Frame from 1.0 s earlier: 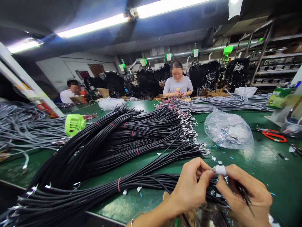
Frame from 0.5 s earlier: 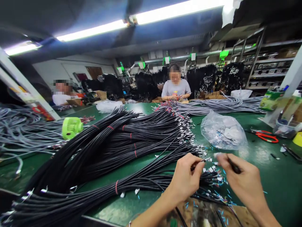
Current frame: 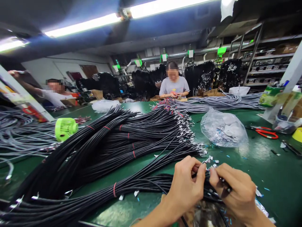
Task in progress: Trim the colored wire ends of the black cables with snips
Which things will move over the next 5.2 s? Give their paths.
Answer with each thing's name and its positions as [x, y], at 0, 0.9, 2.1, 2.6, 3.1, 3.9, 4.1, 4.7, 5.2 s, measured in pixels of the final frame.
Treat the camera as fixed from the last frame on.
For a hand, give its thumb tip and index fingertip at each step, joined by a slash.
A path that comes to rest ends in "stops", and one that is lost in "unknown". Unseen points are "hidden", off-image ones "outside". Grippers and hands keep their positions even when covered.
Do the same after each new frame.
dark thread snips: [226, 187] [223, 188] [223, 186] [236, 170] [232, 166] [219, 160] [216, 164] [230, 176] [232, 179]
black cable with colored wire ends: [194, 173] [194, 191] [193, 190] [196, 170] [195, 174] [187, 172] [186, 171] [189, 170] [187, 173]
left hand: [204, 166]/[204, 177] [202, 168]/[204, 175] [202, 172]/[204, 181] [205, 166]/[210, 173] [208, 173]/[209, 177] [199, 163]/[201, 173] [199, 165]/[201, 173] [199, 167]/[199, 167] [201, 160]/[201, 183]
right hand: [215, 171]/[214, 180] [215, 175]/[214, 178] [210, 174]/[212, 186] [217, 165]/[216, 167] [212, 166]/[214, 177] [215, 165]/[210, 154] [212, 169]/[206, 160] [211, 169]/[206, 162] [213, 170]/[208, 166]

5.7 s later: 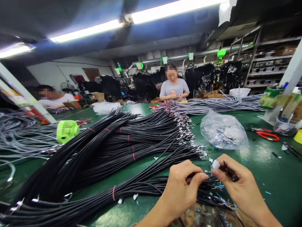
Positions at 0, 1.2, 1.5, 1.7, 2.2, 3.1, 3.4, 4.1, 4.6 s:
dark thread snips: [230, 173] [228, 167] [233, 172] [236, 175] [232, 175] [229, 172] [234, 175] [230, 169] [238, 173]
black cable with colored wire ends: [192, 178] [190, 176] [186, 173] [189, 174] [191, 176] [194, 177] [193, 177] [192, 177] [192, 180]
left hand: [204, 173]/[206, 182] [207, 177]/[203, 185] [202, 169]/[199, 177] [205, 173]/[201, 180] [205, 172]/[205, 180] [205, 170]/[207, 184] [205, 171]/[206, 179] [203, 167]/[205, 181] [204, 168]/[204, 190]
right hand: [211, 169]/[216, 177] [218, 163]/[222, 177] unknown

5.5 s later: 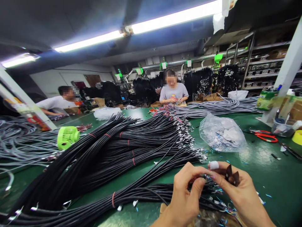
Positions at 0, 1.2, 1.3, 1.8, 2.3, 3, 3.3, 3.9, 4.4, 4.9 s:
dark thread snips: [232, 177] [231, 182] [231, 182] [230, 197] [234, 192] [230, 179] [226, 178] [228, 188] [227, 188] [229, 188]
black cable with colored wire ends: [193, 183] [190, 183] [191, 183] [190, 183] [190, 184] [189, 182] [189, 181] [187, 181] [186, 182] [190, 178]
left hand: [203, 179]/[211, 175] [204, 178]/[209, 182] [205, 179]/[210, 183] [204, 178]/[205, 181] [202, 178]/[207, 190] [202, 179]/[206, 183] [200, 179]/[205, 182] [199, 180]/[205, 179] [198, 179]/[204, 179] [194, 175]/[197, 176]
right hand: [210, 174]/[209, 169] [212, 175]/[207, 168] [212, 178]/[208, 172] [211, 183]/[213, 185] [215, 179]/[207, 174] [210, 173]/[205, 171] [211, 177]/[206, 163] [210, 180]/[201, 173] [208, 179]/[197, 175] [210, 179]/[203, 172]

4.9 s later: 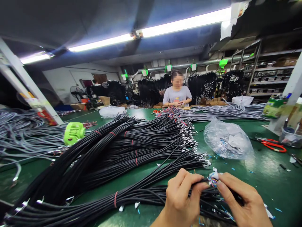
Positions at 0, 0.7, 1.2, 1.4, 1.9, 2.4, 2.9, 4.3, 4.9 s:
dark thread snips: [238, 197] [239, 191] [239, 202] [234, 207] [233, 188] [230, 184] [236, 178] [236, 184] [234, 193]
black cable with colored wire ends: [196, 183] [196, 188] [197, 190] [197, 189] [198, 189] [199, 188] [194, 184] [200, 195] [200, 193]
left hand: [201, 180]/[204, 182] [207, 183]/[209, 202] [209, 186]/[210, 199] [208, 186]/[209, 196] [214, 185]/[215, 203] [217, 180]/[210, 199] [212, 177]/[206, 194] [214, 193]/[214, 198] [211, 189]/[213, 192]
right hand: [217, 186]/[209, 178] [216, 187]/[219, 188] [220, 190]/[218, 189] [222, 189]/[216, 185] [215, 184]/[220, 191] [228, 177]/[226, 180] [220, 173]/[217, 168] [218, 180]/[219, 192] [217, 187]/[224, 196]

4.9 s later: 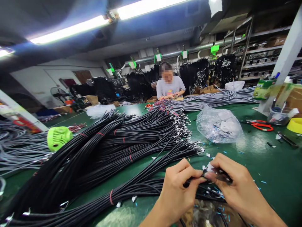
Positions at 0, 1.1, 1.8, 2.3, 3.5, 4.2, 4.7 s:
dark thread snips: [224, 177] [232, 178] [233, 176] [233, 177] [229, 176] [233, 177] [234, 174]
left hand: [201, 176]/[203, 178] [203, 171]/[203, 189] [204, 171]/[201, 192] [203, 172]/[196, 192] [208, 178]/[205, 191] [207, 177]/[205, 187] [204, 177]/[203, 182]
right hand: [207, 173]/[214, 180] [211, 170]/[211, 178] [211, 171]/[208, 164] [209, 170]/[206, 164] [208, 169]/[207, 156] [212, 169]/[210, 158] [212, 168]/[209, 157]

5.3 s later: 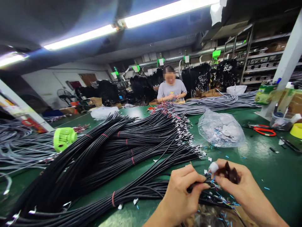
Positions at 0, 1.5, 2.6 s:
dark thread snips: [231, 174] [235, 188] [233, 182]
black cable with colored wire ends: [194, 185] [191, 182] [191, 180]
left hand: [206, 183]/[207, 186] [204, 179]/[203, 184] [204, 177]/[204, 185]
right hand: [213, 177]/[210, 174] [214, 180]/[210, 169] [210, 178]/[208, 167]

